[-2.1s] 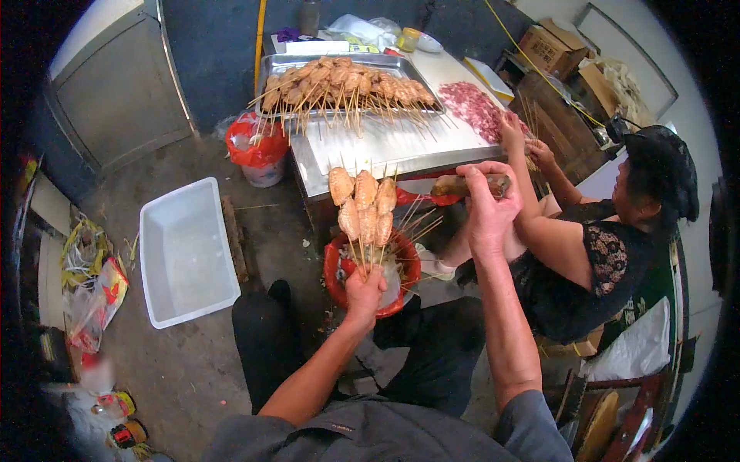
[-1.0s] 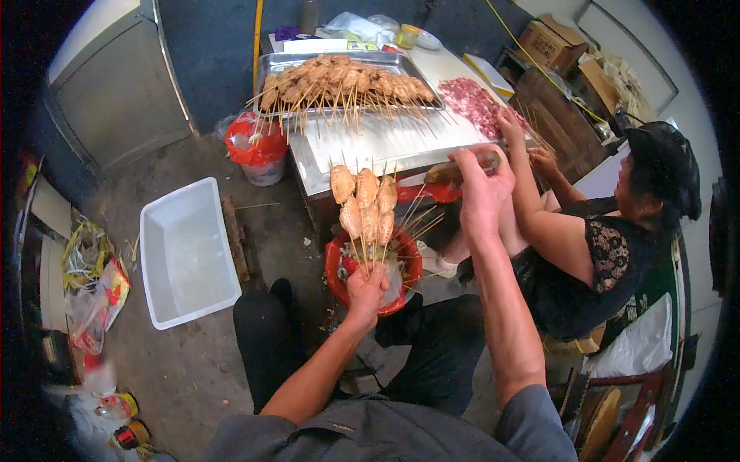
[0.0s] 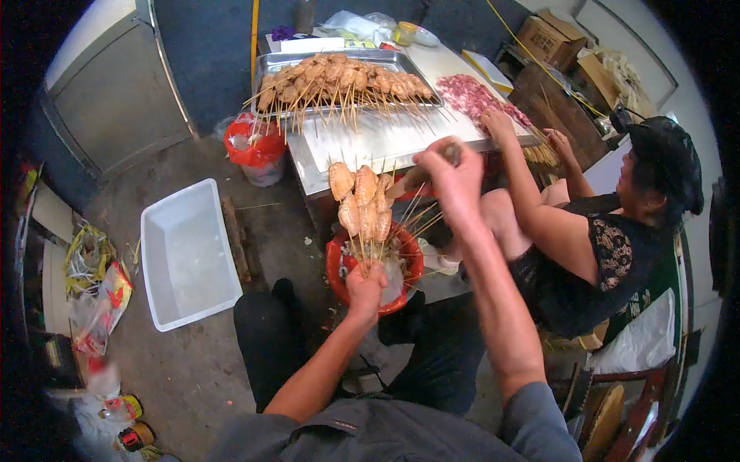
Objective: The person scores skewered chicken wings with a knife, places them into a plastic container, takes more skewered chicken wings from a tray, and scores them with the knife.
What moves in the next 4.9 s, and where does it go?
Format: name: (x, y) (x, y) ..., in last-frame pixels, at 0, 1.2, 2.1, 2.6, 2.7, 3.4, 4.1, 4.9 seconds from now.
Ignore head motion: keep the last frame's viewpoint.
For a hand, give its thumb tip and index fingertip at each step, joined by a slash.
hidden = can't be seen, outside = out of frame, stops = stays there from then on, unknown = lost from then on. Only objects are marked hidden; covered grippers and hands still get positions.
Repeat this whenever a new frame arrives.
wooden-handled knife: (416, 177) (434, 226) (393, 193) (419, 215) (403, 222) (396, 232) (401, 226) (432, 186)
right hand: (423, 158)/(423, 160) (458, 211)/(459, 209) (388, 177)/(395, 182) (423, 196)/(424, 197) (410, 205)/(412, 204) (406, 224)/(407, 223) (407, 217)/(410, 217) (458, 170)/(462, 167)

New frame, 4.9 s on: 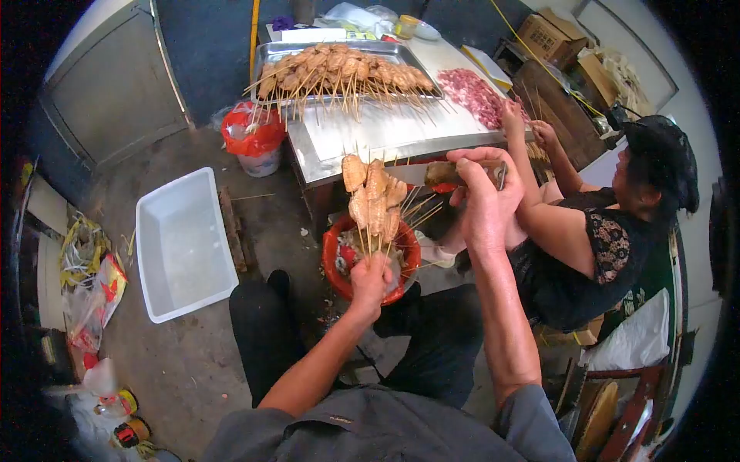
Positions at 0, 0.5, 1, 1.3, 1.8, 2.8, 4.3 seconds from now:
wooden-handled knife: (438, 173) (431, 170) (403, 158) (392, 174) (390, 174) (431, 212) (369, 137)
right hand: (464, 159)/(467, 155) (456, 153)/(457, 151) (409, 135)/(415, 138) (397, 161)/(401, 162) (396, 161)/(398, 161) (458, 193)/(461, 190) (367, 124)/(376, 124)

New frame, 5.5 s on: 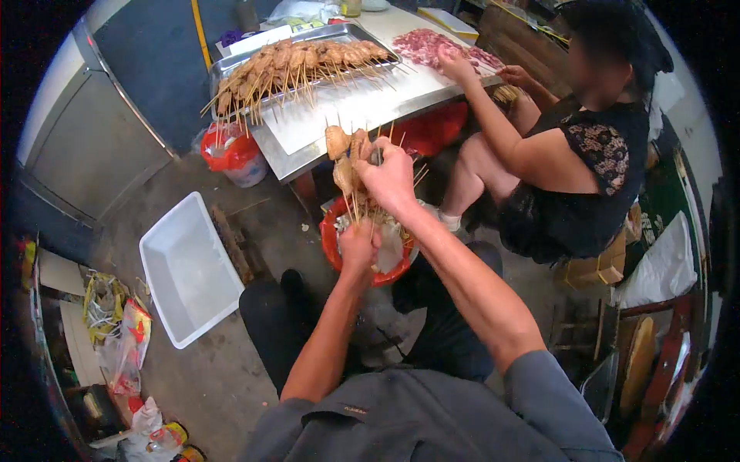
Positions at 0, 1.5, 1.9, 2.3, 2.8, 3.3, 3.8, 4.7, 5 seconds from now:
wooden-handled knife: (369, 165) (386, 165) (380, 166) (374, 167) (343, 140) (343, 162) (360, 167) (362, 179) (366, 164)
left hand: (369, 216)/(376, 226) (354, 218)/(379, 229) (351, 219)/(377, 230) (345, 214)/(379, 230) (351, 218)/(375, 232) stops
right hand: (363, 160)/(372, 157) (418, 147)/(418, 140) (409, 148)/(410, 140) (396, 147)/(395, 140) (330, 131)/(338, 126) (335, 155)/(342, 152) (368, 146)/(368, 143) (370, 166)/(369, 166) (382, 144)/(384, 141)

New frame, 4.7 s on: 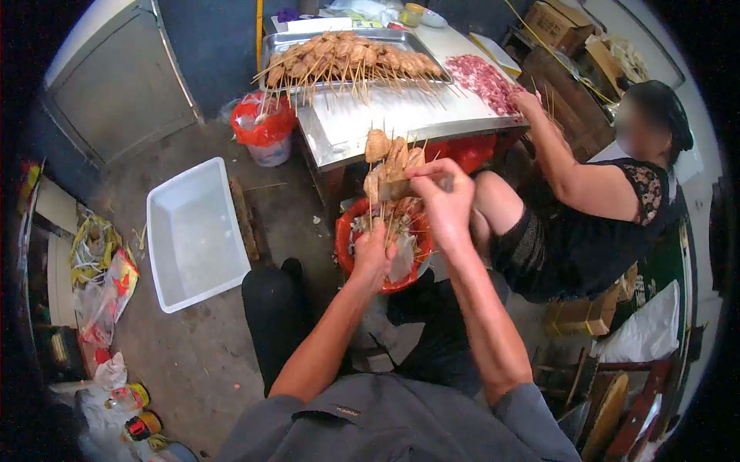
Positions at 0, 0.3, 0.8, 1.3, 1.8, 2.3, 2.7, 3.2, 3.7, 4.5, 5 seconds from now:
wooden-handled knife: (407, 187) (418, 174) (418, 189) (438, 160) (413, 149) (396, 130) (390, 116) (384, 153) (393, 154) (403, 168) (493, 216)
bunch of skewered chicken wings: (391, 172) (389, 172) (390, 171) (384, 193) (379, 190) (381, 191) (381, 191) (384, 195) (387, 194) (387, 193) (353, 198)
left hand: (378, 218)/(391, 237) (379, 219)/(394, 237) (378, 218)/(394, 237) (383, 242)/(397, 255) (377, 239)/(395, 254) (379, 241)/(396, 254) (378, 241)/(395, 256) (378, 242)/(396, 258) (381, 241)/(396, 257) (378, 237)/(394, 253) (350, 254)/(368, 271)
right hand: (418, 176)/(417, 176) (437, 160)/(440, 157) (441, 176)/(444, 168) (471, 145)/(475, 138) (441, 134)/(443, 129) (407, 105)/(410, 106) (396, 83)/(400, 88) (377, 139)/(383, 140) (395, 135)/(401, 135) (418, 154)/(419, 150) (536, 224)/(532, 219)

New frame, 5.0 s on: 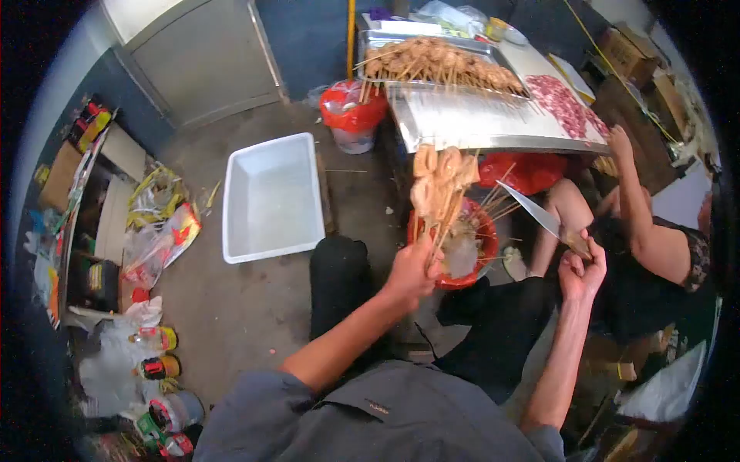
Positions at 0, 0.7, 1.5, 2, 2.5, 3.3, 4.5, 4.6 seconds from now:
wooden-handled knife: (556, 228) (519, 238) (523, 242) (526, 244) stops
bunch of skewered chicken wings: (439, 185) (272, 185) (289, 185) stops
bunch of skewered chicken wings: hidden hidden hidden (402, 52) (418, 47) (421, 47) (454, 32) (474, 54)
left hand: (427, 235)/(439, 255) (269, 203)/(273, 211) (285, 166)/(275, 163) (384, 54)/(373, 49) (415, 58)/(405, 60) (429, 59)/(421, 61) (429, 42)/(426, 46) (441, 78)/(437, 84)
right hand: (593, 241)/(590, 236) (562, 241)/(560, 238) (567, 248)/(569, 247) (570, 251)/(572, 249) stops

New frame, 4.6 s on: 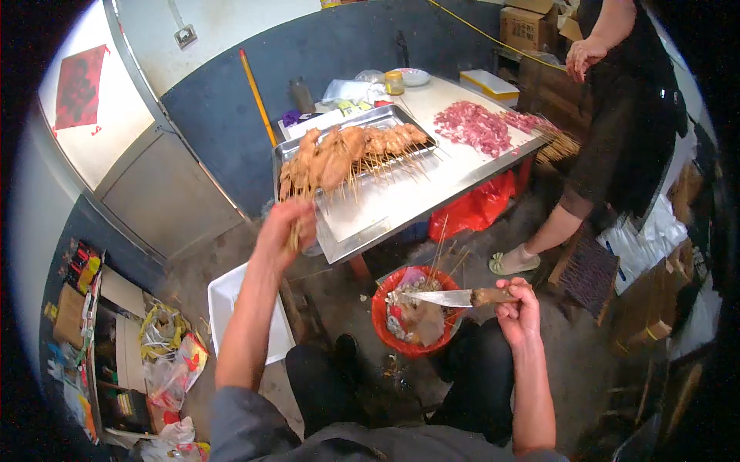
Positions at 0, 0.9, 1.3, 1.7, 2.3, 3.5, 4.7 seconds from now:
wooden-handled knife: (465, 298) (474, 298) (479, 292) (461, 284) (428, 251) (382, 216) (398, 246)
bunch of skewered chicken wings: (328, 161) (364, 258) (368, 262) (371, 267) stops
left hand: (308, 202)/(306, 209) (380, 304)/(383, 305) (387, 304)/(390, 304) (395, 310)/(398, 314) stops
right hand: (514, 288)/(517, 283) (521, 292)/(524, 285) (526, 290)/(529, 285) (510, 281)/(513, 276) (457, 241)/(463, 235) (374, 193)/(381, 190) (403, 232)/(408, 230)

